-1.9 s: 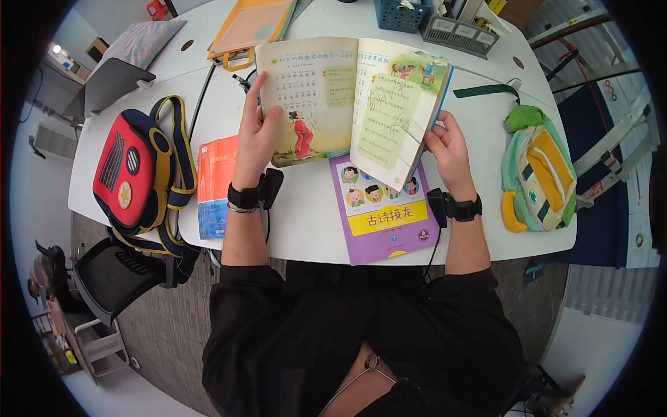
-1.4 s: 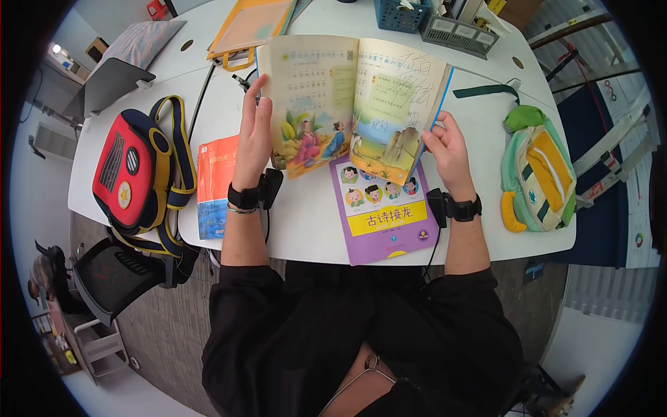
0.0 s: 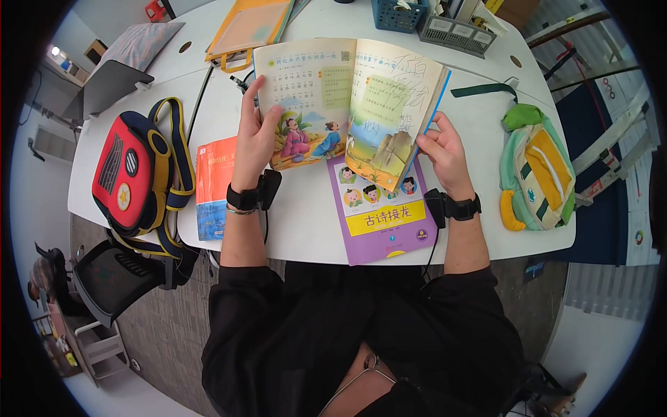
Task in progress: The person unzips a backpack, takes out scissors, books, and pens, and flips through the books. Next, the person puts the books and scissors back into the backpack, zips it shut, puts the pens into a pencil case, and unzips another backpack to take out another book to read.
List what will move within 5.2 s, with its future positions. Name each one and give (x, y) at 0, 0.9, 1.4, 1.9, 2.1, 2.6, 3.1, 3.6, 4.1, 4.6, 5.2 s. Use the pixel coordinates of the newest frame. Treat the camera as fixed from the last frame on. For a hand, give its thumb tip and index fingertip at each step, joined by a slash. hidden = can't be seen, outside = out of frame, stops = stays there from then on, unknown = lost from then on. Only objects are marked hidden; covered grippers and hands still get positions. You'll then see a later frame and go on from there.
blue picture book: (351, 106) (353, 107) (401, 107) (404, 102) (408, 104) (381, 177) (376, 181) (377, 173) stops
orange and blue book: (216, 188) (216, 188) (216, 188) (216, 188) (216, 188) (216, 188) (216, 188) (214, 200) (214, 205) (213, 206) (172, 206)
red car-shaped backpack: (132, 174) (132, 174) (132, 174) (132, 174) (132, 174) (132, 174) (132, 174) (132, 174) (132, 174) (132, 174) (155, 194)
left hand: (278, 107)/(264, 79) (266, 98)/(266, 80) (373, 181)/(372, 127) (355, 145)/(343, 117) (362, 158)/(353, 132) (302, 216)/(290, 215) (194, 219)/(182, 212) (214, 219)/(191, 204) (200, 221)/(185, 206) (179, 213)/(171, 196) (108, 213)/(98, 199)
right hand: (420, 134)/(419, 121) (416, 138)/(413, 121) (424, 134)/(419, 111) (431, 142)/(424, 121) (441, 147)/(435, 118) (417, 208)/(427, 178) (398, 212)/(399, 176) (243, 209)/(248, 167) (245, 205)/(252, 157) (233, 188)/(237, 166) (181, 187)/(183, 167)

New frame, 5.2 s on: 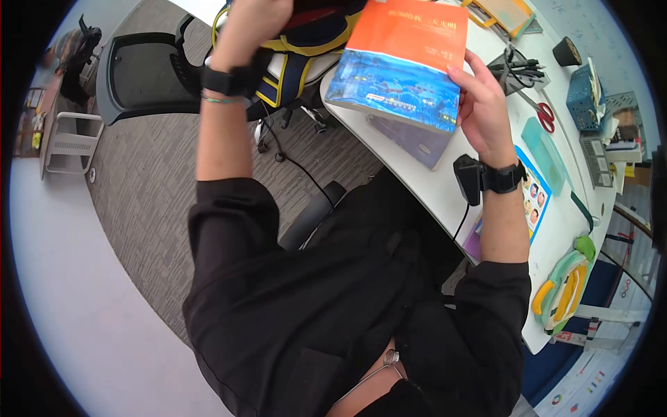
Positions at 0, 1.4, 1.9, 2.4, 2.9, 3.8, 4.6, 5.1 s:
blue picture book: (534, 198) (534, 198) (534, 198) (534, 198) (534, 198) (534, 198) (517, 206) (516, 202)
red car-shaped backpack: (307, 26) (295, 30) (282, 17) (287, 0) (281, 9) (279, 14) (284, 5) (286, 15)
left hand: outside (282, 1)/(269, 3) (276, 3)/outside (283, 6)/(266, 2) outside (276, 12)/(259, 10) (287, 5)/(266, 10) outside/(263, 4)
right hand: (453, 67)/(445, 49) (507, 208)/(505, 187) (500, 285)/(505, 268) (502, 288)/(509, 273) (507, 295)/(512, 280) outside (521, 246)/(533, 236) (522, 236)/(546, 220)

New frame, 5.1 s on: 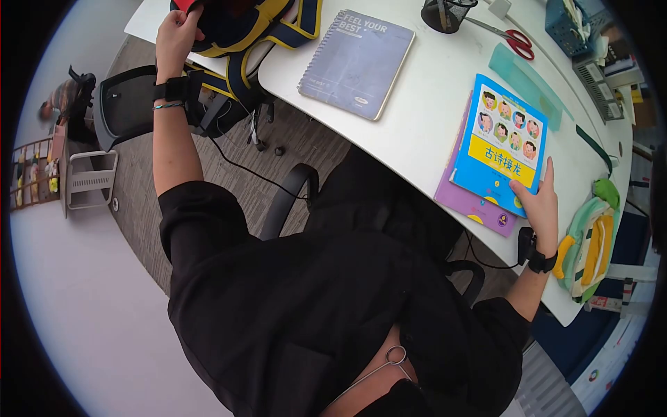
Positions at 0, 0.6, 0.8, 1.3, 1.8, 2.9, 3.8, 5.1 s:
blue picture book: (502, 142) (476, 123) (350, 60) (228, 0) hidden hidden hidden hidden
purple picture book: (472, 206) (472, 206) (472, 206) (472, 206) (472, 206) (478, 155) outside hidden
red car-shaped backpack: (231, 23) (227, 15) (226, 12) (223, 3) outside outside outside outside
left hand: (201, 9)/(188, 26) outside/(168, 9) outside/(167, 4) (176, 5)/(172, 19) (214, 4)/(200, 23) outside outside outside
right hand: (517, 181)/(546, 159) (520, 158)/(510, 131) (418, 77)/(406, 51) (284, 47)/(281, 50) (459, 158)/(455, 142) (515, 191)/(517, 176) (257, 17)/(260, 20) (385, 72)/(405, 30)

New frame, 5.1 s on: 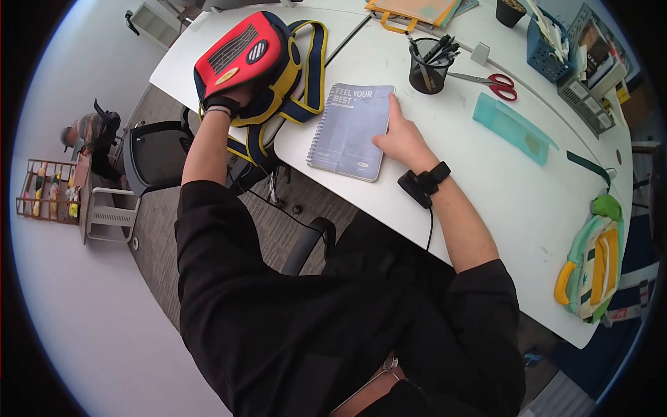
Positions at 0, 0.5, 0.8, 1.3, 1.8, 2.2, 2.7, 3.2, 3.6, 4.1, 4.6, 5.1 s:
gray-blue spiral notebook: (352, 131) (369, 130) (365, 129) (306, 110) (248, 80) (236, 93) (238, 85) hidden hidden hidden hidden hidden
red car-shaped backpack: (246, 65) (245, 65) (244, 65) (238, 66) (236, 56) (234, 59) (236, 58) (234, 62) (243, 74) (249, 85) (251, 91) (251, 84)
left hand: (259, 73)/(252, 55) (229, 65)/(232, 53) (230, 68)/(233, 55) (230, 67)/(236, 55) (226, 72)/(237, 60) (222, 71)/(232, 57) (220, 70)/(227, 58) (231, 100)/(235, 89) (211, 120)/(202, 106) (212, 134)/(210, 129) (250, 178)/(240, 156) (233, 146)/(232, 127)
right hand: (378, 140)/(394, 98) (398, 124)/(397, 122) (398, 125)/(395, 123) (347, 110)/(340, 103) (245, 92)/(251, 85) (247, 78)/(250, 75) (245, 84)/(240, 84) (250, 106)/(253, 103) (275, 139)/(275, 136) (246, 168)/(245, 162) (245, 156)/(250, 172) (247, 142)/(245, 151)

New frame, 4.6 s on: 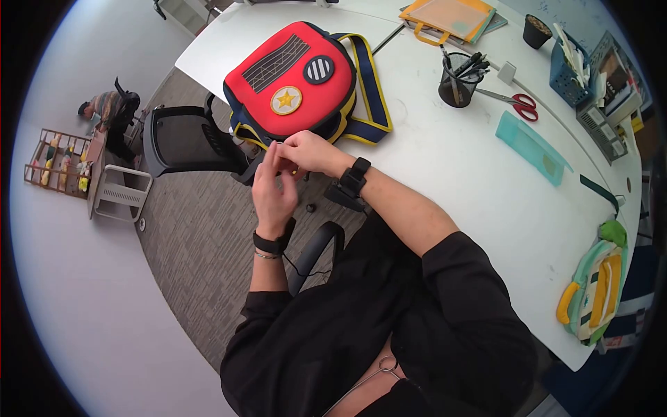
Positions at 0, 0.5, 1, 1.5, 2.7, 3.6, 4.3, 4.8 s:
teal plastic pencil case: (532, 147) (532, 147) (532, 147) (532, 147) (537, 151) (534, 149) (518, 149) (529, 158)
clear pen with black cap: hidden hidden hidden hidden hidden hidden (522, 107) (540, 156)
pen with tan grip: hidden hidden hidden hidden hidden (444, 28) (539, 109) (533, 153)
left hand: (280, 170)/(273, 146) (265, 136)/(266, 117) (254, 132)/(255, 123) (332, 114)/(324, 101) (364, 121)/(359, 95) (456, 52)/(440, 46) (515, 68)/(508, 67) (533, 127)/(530, 124)
right hand: (276, 147)/(279, 163) (281, 134)/(278, 142) (358, 103)/(362, 113) (352, 110)/(353, 119) (559, 163)/(561, 149) (562, 171)/(559, 156) (549, 164)/(543, 151) (554, 162)/(552, 147)

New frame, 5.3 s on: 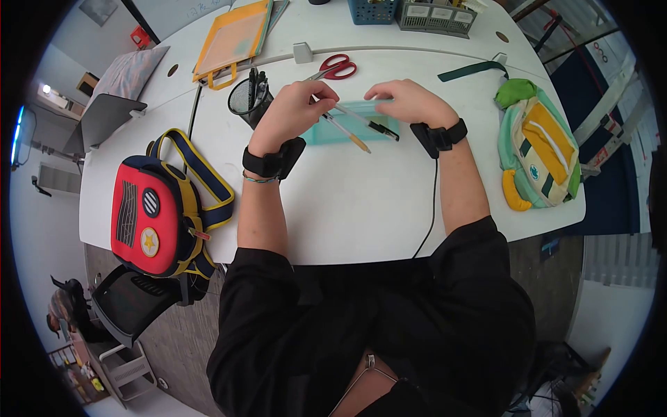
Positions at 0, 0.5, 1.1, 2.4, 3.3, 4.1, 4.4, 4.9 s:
teal plastic pencil case: (352, 123) (353, 119) (358, 119) (343, 119) (333, 120) (350, 110) (359, 110) (367, 109)
clear pen with black cap: (367, 121) (357, 117) (366, 116) (332, 108) stops
pen with tan grip: (348, 133) (324, 150) (356, 141) (368, 110) stops
pen with dark gray grip: hidden hidden hidden hidden hidden (355, 96) (371, 116) (379, 118)
left hand: (331, 103)/(332, 101) (317, 116)/(318, 111) (337, 114)/(341, 110) (301, 100)/(310, 85) (267, 85)/(269, 67) (307, 88)/(307, 84) (338, 104)/(339, 102) (340, 107)/(348, 102)
right hand: (382, 109)/(372, 99) (378, 101)/(374, 98) (380, 104)/(375, 99) (355, 128)/(349, 123) (366, 118)/(352, 110) (390, 100)/(385, 88) (391, 93)/(389, 89) (391, 94)/(387, 92)

